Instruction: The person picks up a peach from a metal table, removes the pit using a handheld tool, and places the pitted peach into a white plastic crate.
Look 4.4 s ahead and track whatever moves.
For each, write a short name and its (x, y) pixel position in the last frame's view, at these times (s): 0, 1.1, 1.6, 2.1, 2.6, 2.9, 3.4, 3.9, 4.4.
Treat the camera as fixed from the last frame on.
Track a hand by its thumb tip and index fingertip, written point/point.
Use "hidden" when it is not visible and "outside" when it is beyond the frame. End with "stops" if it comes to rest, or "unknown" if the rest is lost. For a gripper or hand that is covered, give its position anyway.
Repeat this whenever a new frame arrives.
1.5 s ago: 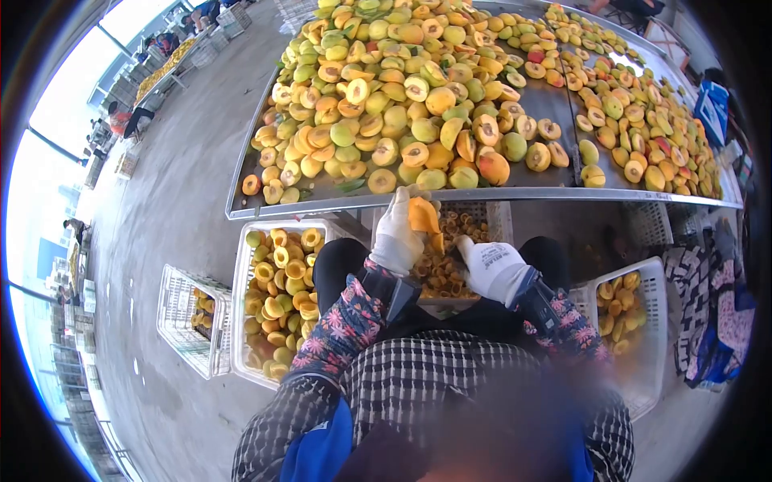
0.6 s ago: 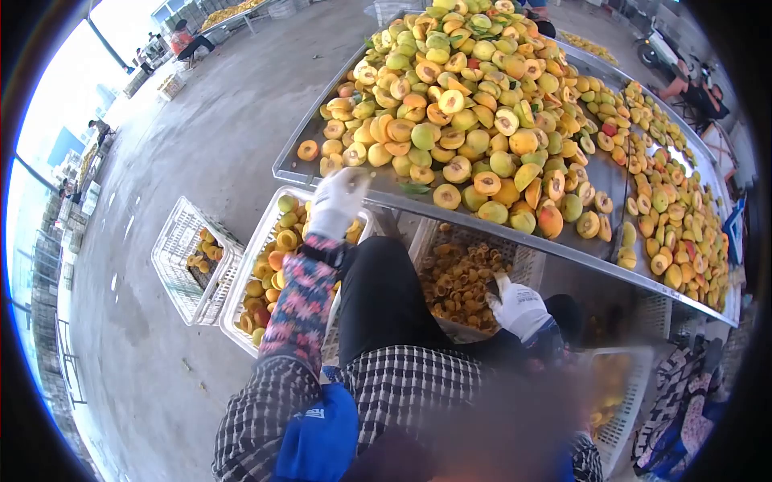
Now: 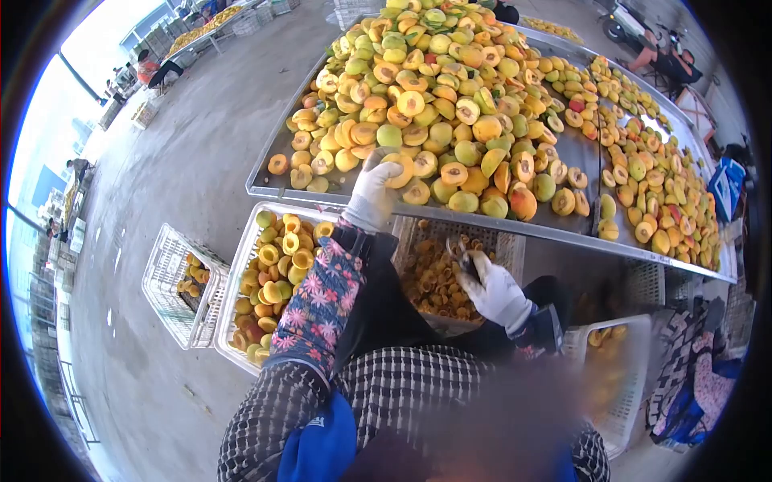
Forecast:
metal pitting tool: (462, 255) (458, 233) (461, 239) (464, 245) (467, 251) (476, 257) (489, 274) (473, 256) (451, 233)
yellow peach half: (397, 169) (440, 213) (445, 216) (448, 236) (460, 231) (472, 231) hidden hidden hidden
yellow peach half: (416, 193) (416, 193) (416, 193) (416, 193) (416, 193) (416, 193) (416, 193) (420, 175) (439, 210)
left hand: (398, 166)/(397, 153) (422, 184)/(446, 198) (424, 192)/(450, 198) (437, 195)/(455, 224) (442, 191)/(465, 217) (464, 198)/(478, 222) (365, 185)/(347, 180) (423, 176)/(415, 165) (416, 179)/(441, 189)
right hand: (463, 276)/(468, 258) (451, 252)/(459, 218) (448, 253)/(456, 234) (451, 267)/(444, 253) (470, 252)/(460, 272) (479, 264)/(470, 278) (486, 288)/(493, 263) (470, 284)/(473, 259) (450, 247)/(457, 225)

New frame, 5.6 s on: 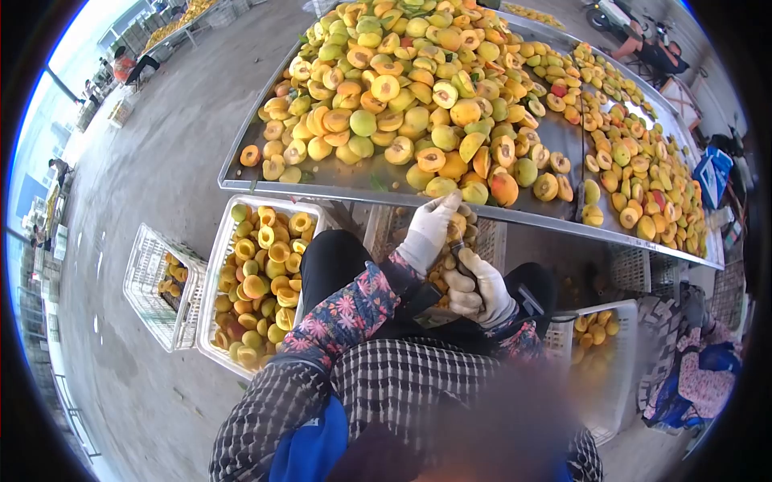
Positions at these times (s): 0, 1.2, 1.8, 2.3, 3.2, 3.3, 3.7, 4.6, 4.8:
metal pitting tool: (458, 253) (473, 253) (460, 213) (453, 224) (463, 257) (466, 262) (485, 262) (459, 223) (448, 216)
orange peach half: (431, 159) (431, 159) (432, 189) (436, 209) (448, 220) (430, 211) hidden hidden hidden
pale yellow peach half: (399, 151) (399, 151) (399, 151) (399, 151) (399, 151) (399, 151) (399, 151) (419, 183) (428, 200)
left hand: (454, 192)/(464, 211) (401, 159)/(384, 148) (423, 162)/(431, 156) (424, 173)/(444, 189) (440, 178)/(457, 201) (427, 176)/(444, 196) (310, 193)/(291, 175) (413, 171)/(419, 159) (415, 170)/(434, 171)
right hand: (468, 249)/(452, 265) (472, 272)/(479, 265) (457, 241)/(464, 227) (444, 243)/(453, 226) (474, 252)/(460, 272) (474, 264)/(461, 281) (482, 274)/(481, 280) (452, 253)/(457, 242) (443, 237)/(452, 222)

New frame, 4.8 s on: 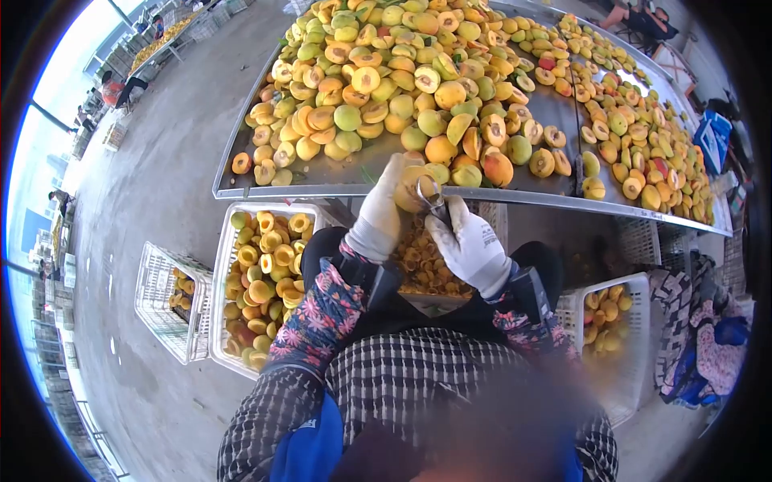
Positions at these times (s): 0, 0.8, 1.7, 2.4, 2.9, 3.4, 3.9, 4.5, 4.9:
metal pitting tool: (435, 204) (440, 223) (447, 220) (446, 231) (467, 234) (474, 229) (452, 237) (445, 237) (444, 249)
pale yellow peach half: (414, 189) (423, 197) (416, 203) (414, 208) (425, 219) (441, 218) (438, 218) (435, 216) (436, 225)
left hand: (397, 160)/(418, 158) (397, 170)/(421, 174) (396, 170)/(421, 179) (397, 177)/(418, 183) (406, 187)/(426, 191) (426, 205)/(448, 193) (411, 188)/(436, 195) (408, 194)/(434, 194) (418, 197)/(439, 208)
right hand: (433, 226)/(441, 209) (439, 239)/(446, 216) (447, 241)/(456, 227) (447, 251)/(455, 231) (465, 262)/(474, 244) (470, 250)/(479, 241) (447, 253)/(458, 241) (440, 251)/(435, 248) (438, 261)/(439, 250)

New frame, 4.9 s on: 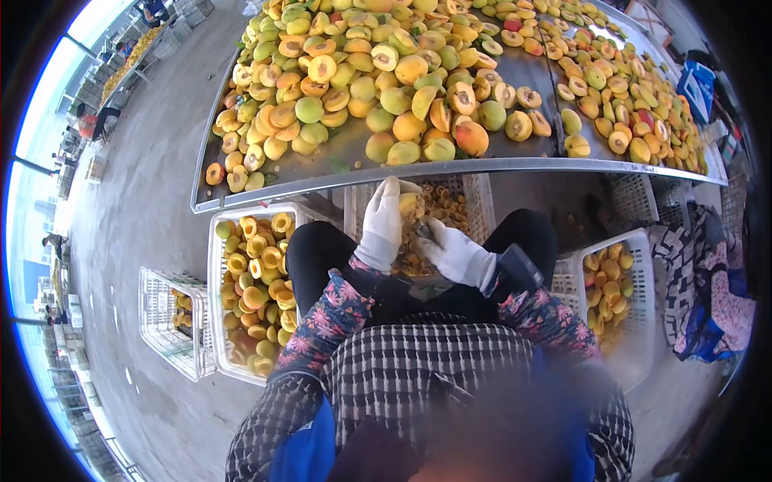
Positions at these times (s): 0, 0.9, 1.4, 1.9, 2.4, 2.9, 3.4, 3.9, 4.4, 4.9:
metal pitting tool: (423, 229) (411, 223) (439, 215) (445, 227) (445, 216) (415, 183) (415, 215) (413, 224) (419, 230) (421, 233)
pale yellow peach half: (410, 206) (404, 206) (387, 201) hidden hidden hidden hidden hidden hidden hidden
yellow-green peach half: (403, 153) (403, 153) (403, 153) (403, 153) (410, 147) (396, 169) (406, 189) (408, 202) (411, 206) (411, 212)
left hand: (387, 179)/(412, 187) (383, 173)/(405, 188) (359, 171)/(382, 176) (301, 175)/(288, 165) (421, 152)/(406, 138) (357, 144)/(392, 137) (372, 156)/(405, 164) (393, 163)/(416, 183) (390, 163)/(412, 185) (386, 169)/(409, 190)
right hand: (418, 243)/(418, 231) (417, 230)/(418, 250) (440, 217)/(430, 228) (451, 242)/(450, 216) (455, 231)/(450, 204) (421, 206)/(426, 175) (420, 235)/(421, 213) (416, 241)/(409, 223) (418, 242)/(419, 228) (422, 248)/(417, 233)

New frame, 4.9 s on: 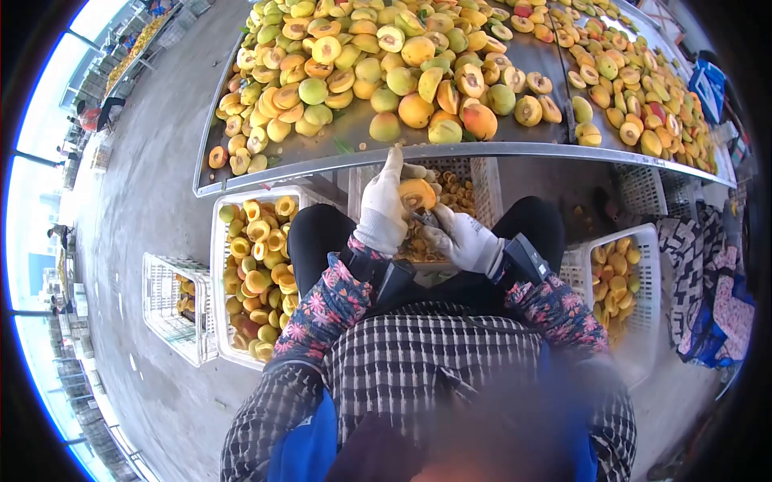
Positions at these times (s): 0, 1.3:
right hand: (427, 233)/(422, 216) (436, 223)/(427, 250)

